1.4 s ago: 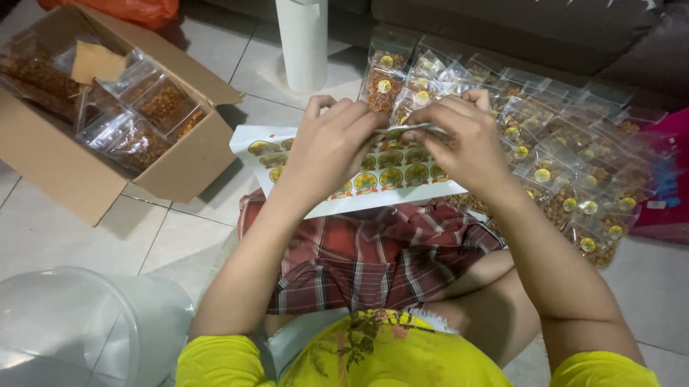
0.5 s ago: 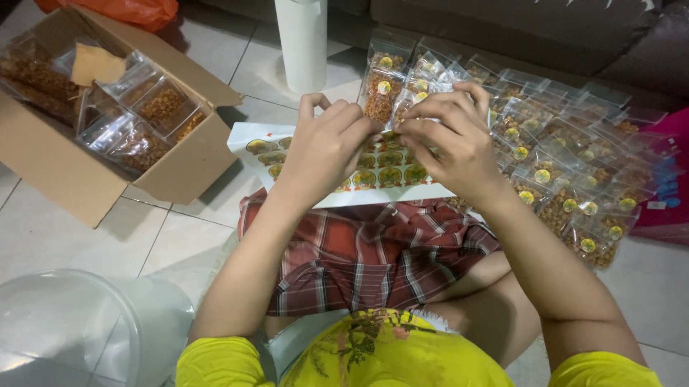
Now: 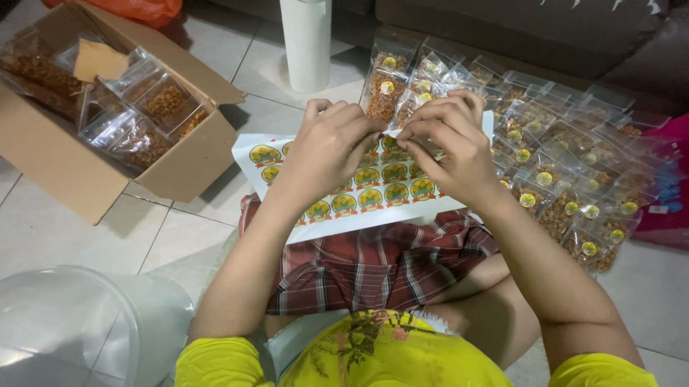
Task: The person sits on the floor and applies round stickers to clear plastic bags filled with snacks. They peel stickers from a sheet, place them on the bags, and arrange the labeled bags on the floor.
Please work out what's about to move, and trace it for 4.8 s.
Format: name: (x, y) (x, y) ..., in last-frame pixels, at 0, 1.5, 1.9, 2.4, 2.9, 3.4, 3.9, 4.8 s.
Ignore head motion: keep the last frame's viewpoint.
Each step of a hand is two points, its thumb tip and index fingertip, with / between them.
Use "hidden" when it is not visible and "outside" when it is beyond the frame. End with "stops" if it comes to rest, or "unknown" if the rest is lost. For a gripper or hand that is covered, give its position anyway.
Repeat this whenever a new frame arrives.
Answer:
sheet of round yellow stickers: (364, 181) (363, 170) (365, 176) (365, 150) (360, 141) (316, 132) (259, 124) (275, 126)
round yellow sticker: (392, 142) (392, 122) (390, 121) (389, 116) (392, 122) (415, 119) (426, 134) (446, 154)
clear bag of snacks: hidden hidden hidden hidden hidden hidden (358, 149) (354, 163)
left hand: (379, 133)/(380, 132) (375, 111)/(378, 111) (353, 136)/(368, 93) (358, 130)/(361, 103) (358, 132)/(357, 107) (307, 113)/(306, 99) (246, 102)/(243, 90) (339, 149)/(332, 142)
right hand: (400, 135)/(402, 135) (409, 124)/(401, 111) (413, 115)/(408, 89) (411, 111)/(410, 88) (412, 112)/(410, 97) (440, 113)/(441, 96) (442, 133)/(450, 119) (457, 153)/(469, 140)

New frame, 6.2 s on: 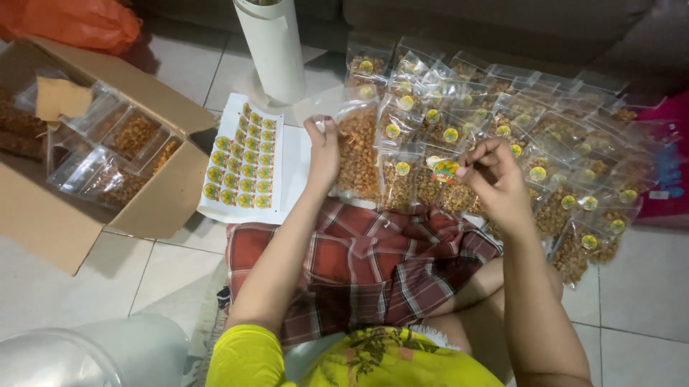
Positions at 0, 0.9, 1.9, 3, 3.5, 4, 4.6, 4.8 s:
round yellow sticker: (445, 169) (446, 172) (438, 171) (429, 173) (436, 174) (428, 173) (407, 146) (411, 137)
clear bag of snacks: (356, 148) (358, 136) (360, 148) (372, 164) (372, 166) (378, 178) (389, 167) (394, 169)
left hand: (328, 114)/(321, 111) (364, 143)/(342, 116) (370, 140)/(353, 130) (346, 127)/(338, 123) (343, 131)/(337, 123) (368, 144)/(374, 136) (352, 136)/(379, 133) (388, 164)/(389, 144)
right hand: (459, 172)/(475, 159) (459, 173)/(477, 160) (451, 172)/(467, 160) (441, 174)/(456, 163) (449, 175)/(465, 166) (432, 172)/(447, 156) (436, 160)/(436, 125) (445, 153)/(443, 121)

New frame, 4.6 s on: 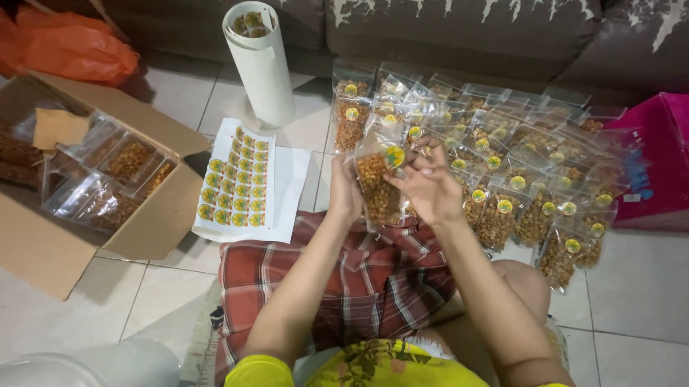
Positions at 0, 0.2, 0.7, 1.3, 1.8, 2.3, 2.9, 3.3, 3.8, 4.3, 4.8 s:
round yellow sticker: (394, 157) (397, 150) (388, 171) (390, 169) (394, 165) (396, 162) (397, 164) (394, 170) (350, 168) (337, 138) (350, 132)
clear bag of snacks: (379, 180) (384, 181) (378, 179) (384, 173) (389, 170) (390, 170) (391, 170) (388, 177) (349, 185) (337, 149) (349, 142)
left hand: (343, 150)/(369, 148) (378, 175)/(378, 157) (362, 151)/(364, 149) (363, 151)/(368, 142) (365, 151)/(369, 138) (364, 147)/(372, 136) (394, 176)/(381, 140) (394, 178)/(380, 148) (347, 170)/(337, 157) (330, 138)/(322, 126) (346, 130)/(338, 121)
right hand: (421, 169)/(420, 138) (429, 163)/(426, 134) (400, 168)/(405, 147) (402, 164)/(412, 147) (406, 161)/(422, 146) (408, 160)/(424, 146) (408, 160)/(423, 146) (404, 156)/(422, 153) (383, 189)/(396, 175) (390, 182)/(398, 169) (375, 177)/(381, 162)

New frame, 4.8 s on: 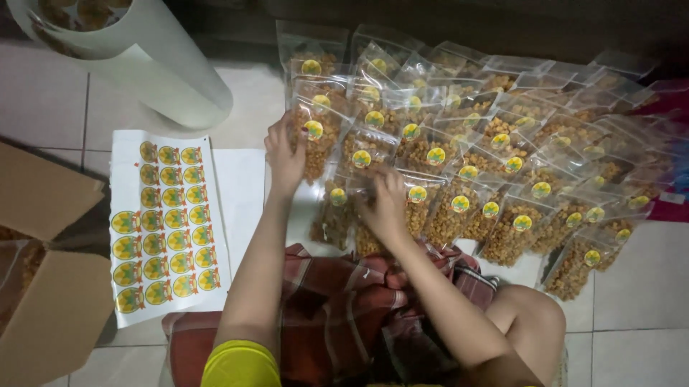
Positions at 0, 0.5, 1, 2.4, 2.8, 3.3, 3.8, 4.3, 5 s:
round yellow sticker: (312, 130) (323, 138) (323, 134) (305, 130) stops
left hand: (305, 129)/(293, 113) (336, 146)/(295, 112) (340, 136)/(302, 101) (352, 192)/(342, 154) (356, 191)/(343, 152) (347, 192)/(329, 156) (333, 193)/(313, 160) (325, 194)/(307, 162) (315, 202)/(295, 166)
right hand: (354, 197)/(361, 177) (341, 200)/(356, 167) (348, 205)/(360, 171) (373, 189)/(390, 163) (373, 191)/(394, 165) (379, 194)/(395, 166) (384, 192)/(398, 168) (384, 191)/(399, 165) (389, 195)/(400, 172)

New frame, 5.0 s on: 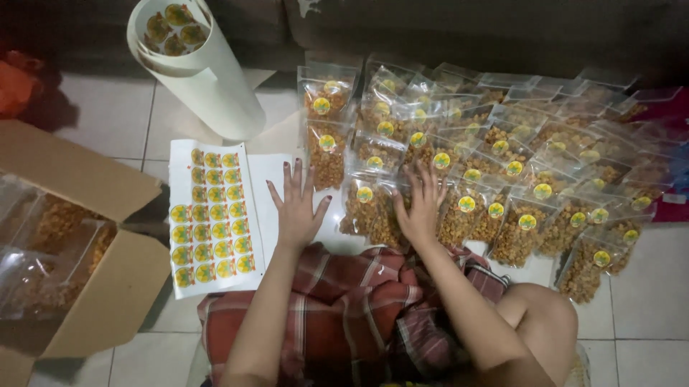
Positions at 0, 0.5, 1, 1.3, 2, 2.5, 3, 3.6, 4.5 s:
clear bag of snacks: (99, 247) (99, 247) (99, 247) (99, 247) (99, 247) (99, 247) (79, 248) (103, 216) (320, 226)
left hand: (330, 196)/(314, 166) (303, 209)/(283, 178) (270, 219)/(242, 188) (254, 223)/(222, 194) (164, 233)/(118, 212) (76, 263)/(26, 250) (53, 272)/(50, 267) (14, 237)/(10, 233) (325, 250)/(309, 232)
right hand: (394, 189)/(403, 167) (392, 193)/(402, 169) (371, 187)/(379, 160) (361, 189)/(370, 162) (302, 186)/(307, 158) (208, 190)/(195, 159) (122, 220)/(88, 194) (147, 249)/(146, 167) (321, 252)/(335, 234)

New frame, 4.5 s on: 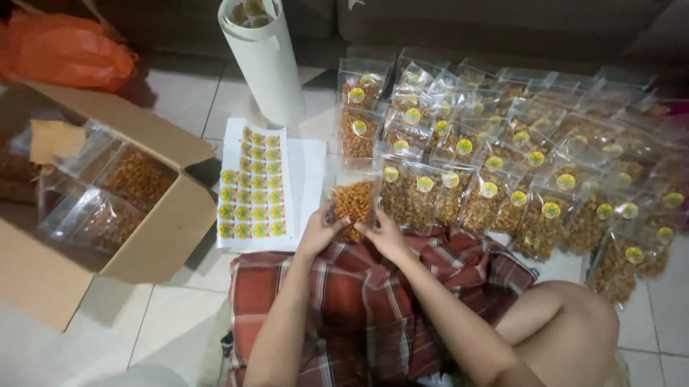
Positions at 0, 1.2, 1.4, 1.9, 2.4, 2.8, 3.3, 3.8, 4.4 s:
sheet of round yellow stickers: (254, 185) (254, 185) (254, 180) (249, 175) (299, 169) (407, 201) (561, 212) (566, 218) (511, 208)
clear bag of snacks: (353, 201) (352, 180) (358, 192) stops
left hand: (356, 220)/(342, 207) (242, 193)/(219, 180) (241, 196)/(221, 186) (234, 193)/(230, 183) (257, 167)/(271, 155) (375, 174)/(396, 164) (530, 166)/(565, 155) (614, 201)/(623, 170) (530, 185)/(536, 165)
right hand: (352, 225)/(365, 215) (355, 198)/(374, 191) (360, 194)/(379, 180) (363, 190)/(370, 181) (365, 161)/(369, 147) (449, 190)/(464, 162) (586, 202)/(622, 164) (627, 208)/(641, 183) (553, 197)/(569, 175)

